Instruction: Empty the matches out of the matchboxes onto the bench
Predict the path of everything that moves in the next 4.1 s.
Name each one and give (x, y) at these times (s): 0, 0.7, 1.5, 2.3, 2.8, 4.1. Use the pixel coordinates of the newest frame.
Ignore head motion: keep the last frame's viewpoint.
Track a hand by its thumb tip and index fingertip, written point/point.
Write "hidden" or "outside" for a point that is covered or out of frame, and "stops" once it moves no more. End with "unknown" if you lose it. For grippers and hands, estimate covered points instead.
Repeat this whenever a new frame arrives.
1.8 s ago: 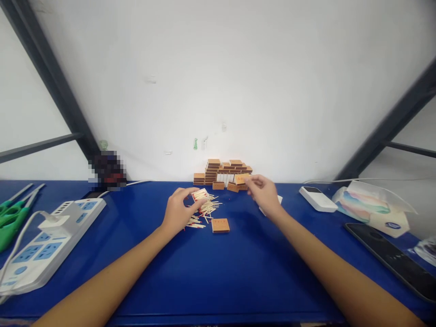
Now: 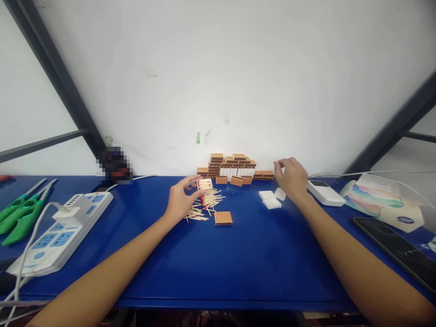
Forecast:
white matchbox tray: (204, 184) (208, 187) (207, 188) (267, 184) (266, 194) (266, 194)
orange matchbox sleeve: (202, 171) (202, 171) (202, 171) (202, 171) (202, 170) (208, 194)
left hand: (205, 189)/(201, 177) (208, 193)/(206, 179) (214, 207)/(210, 181) (206, 193)/(203, 181) (199, 176)/(198, 168) (214, 203)/(210, 193)
right hand: (273, 165)/(272, 167) (208, 183)/(211, 190) (211, 190)/(208, 189) (264, 181)/(270, 185) (258, 184)/(267, 189) (214, 184)/(216, 189)

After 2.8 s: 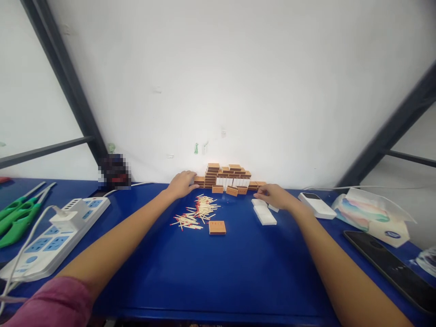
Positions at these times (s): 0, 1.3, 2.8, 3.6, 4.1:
orange matchbox sleeve: (200, 179) (204, 202) (206, 199) (266, 175) (258, 181)
left hand: (197, 185)/(196, 177) (210, 212)/(206, 202) (212, 206)/(209, 195) (209, 201)/(204, 193) (210, 204)/(205, 195)
right hand: (253, 194)/(262, 200) (210, 193)/(212, 198) (210, 198)/(211, 203) (266, 174)/(272, 175) (256, 184)/(259, 184)

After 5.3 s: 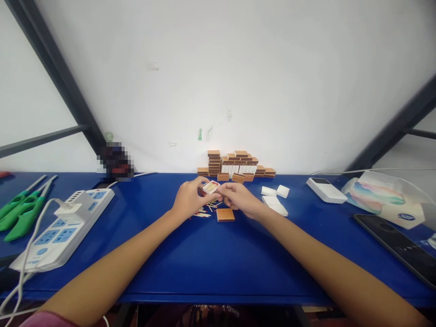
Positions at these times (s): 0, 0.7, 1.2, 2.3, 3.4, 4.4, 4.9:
white matchbox tray: (211, 188) (221, 191) (227, 187) (229, 187) (222, 184) (265, 182) hidden
left hand: (218, 196)/(210, 186) (217, 196)/(219, 193) (219, 197)/(219, 193) (213, 191)/(210, 193) (222, 207)/(220, 199) (220, 200)/(219, 193) (213, 160)/(212, 150)
right hand: (214, 187)/(218, 196) (219, 182)/(221, 192) (228, 187)/(228, 191) (228, 192)/(230, 186) (228, 185)/(225, 185) (267, 180)/(268, 183) (253, 181)/(255, 185)

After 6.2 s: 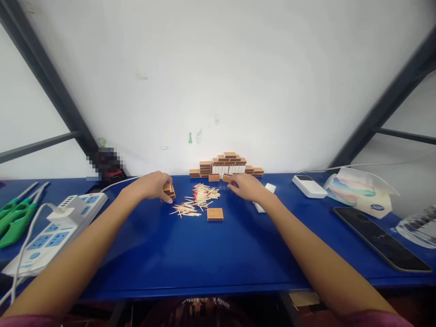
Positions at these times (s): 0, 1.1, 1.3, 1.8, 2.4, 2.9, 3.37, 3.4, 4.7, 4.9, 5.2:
orange matchbox sleeve: (168, 188) (203, 188) (203, 186) (207, 185) (261, 164) (257, 167) stops
white matchbox tray: hidden hidden hidden (199, 189) (201, 188) (200, 190) (201, 189) (201, 189) (199, 188) (199, 189) (202, 181)
left hand: (169, 204)/(169, 192) (204, 196)/(201, 184) (203, 194)/(200, 183) (204, 195)/(201, 184) (202, 195)/(199, 185) (203, 196)/(200, 186) (203, 195)/(199, 184) (202, 195)/(199, 184) (203, 206)/(195, 210) stops
right hand: (230, 186)/(233, 189) (204, 182)/(211, 180) (208, 179)/(213, 181) (208, 183)/(214, 187) (266, 161)/(268, 165) (263, 166)/(263, 170) (268, 161)/(267, 163) (264, 161)/(264, 163) (204, 190)/(204, 191) (203, 191)/(202, 189) (208, 185)/(207, 183)

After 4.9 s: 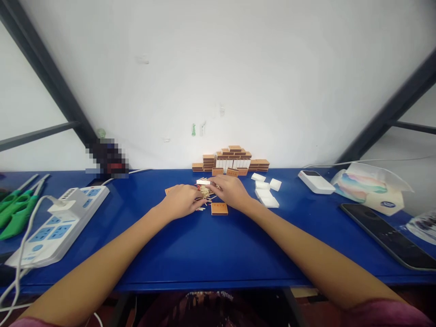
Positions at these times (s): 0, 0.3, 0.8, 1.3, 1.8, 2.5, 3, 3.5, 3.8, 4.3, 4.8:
white matchbox tray: (203, 183) (207, 174) (250, 168) (252, 174) (259, 175) stops
orange matchbox sleeve: (168, 191) (168, 191) (183, 193) (183, 194) (182, 192) (191, 182) (206, 182) (207, 184) (203, 182) (211, 177) (248, 151)
left hand: (206, 200)/(199, 204) (205, 198)/(199, 201) (185, 185)/(179, 182) (187, 190)/(176, 190) (186, 196)/(176, 193) (194, 187)/(192, 183) (203, 187)/(205, 182) (209, 194)/(207, 179) (204, 189)/(204, 177) (204, 190)/(202, 177) (201, 187)/(198, 178)
right hand: (207, 185)/(206, 183) (212, 179)/(211, 176) (251, 166)/(256, 173) (253, 172)/(260, 177) (262, 171)/(264, 175) (234, 169)/(233, 172) (209, 179)/(211, 190) (210, 179)/(213, 187) (210, 179)/(212, 180) (214, 176)/(217, 184) (253, 146)/(256, 159)

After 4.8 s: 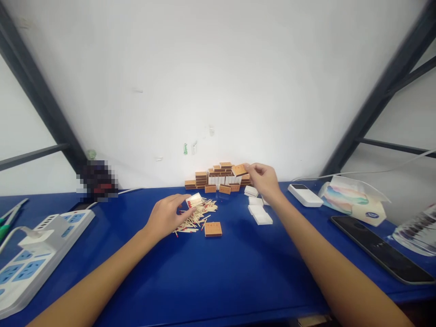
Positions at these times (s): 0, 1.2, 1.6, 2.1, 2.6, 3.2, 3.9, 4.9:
orange matchbox sleeve: (239, 170) (246, 175) (245, 174) (245, 175) (245, 175) (245, 175) (245, 175) hidden
white matchbox tray: (194, 201) (194, 201) (195, 202) (194, 201) (192, 198) (194, 202) (193, 204) (235, 175)
left hand: (195, 207)/(192, 197) (194, 208)/(192, 198) (195, 209)/(192, 199) (193, 206)/(194, 195) (190, 204)/(190, 193) (191, 208)/(193, 198) (184, 205)/(194, 200) (194, 208)/(196, 199)
right hand: (243, 164)/(248, 176) (247, 177)/(249, 179) (246, 178)/(248, 179) (221, 186)/(223, 192) (204, 223)/(212, 216) (198, 204)/(200, 208) (197, 210)/(199, 208) (238, 171)/(243, 183)

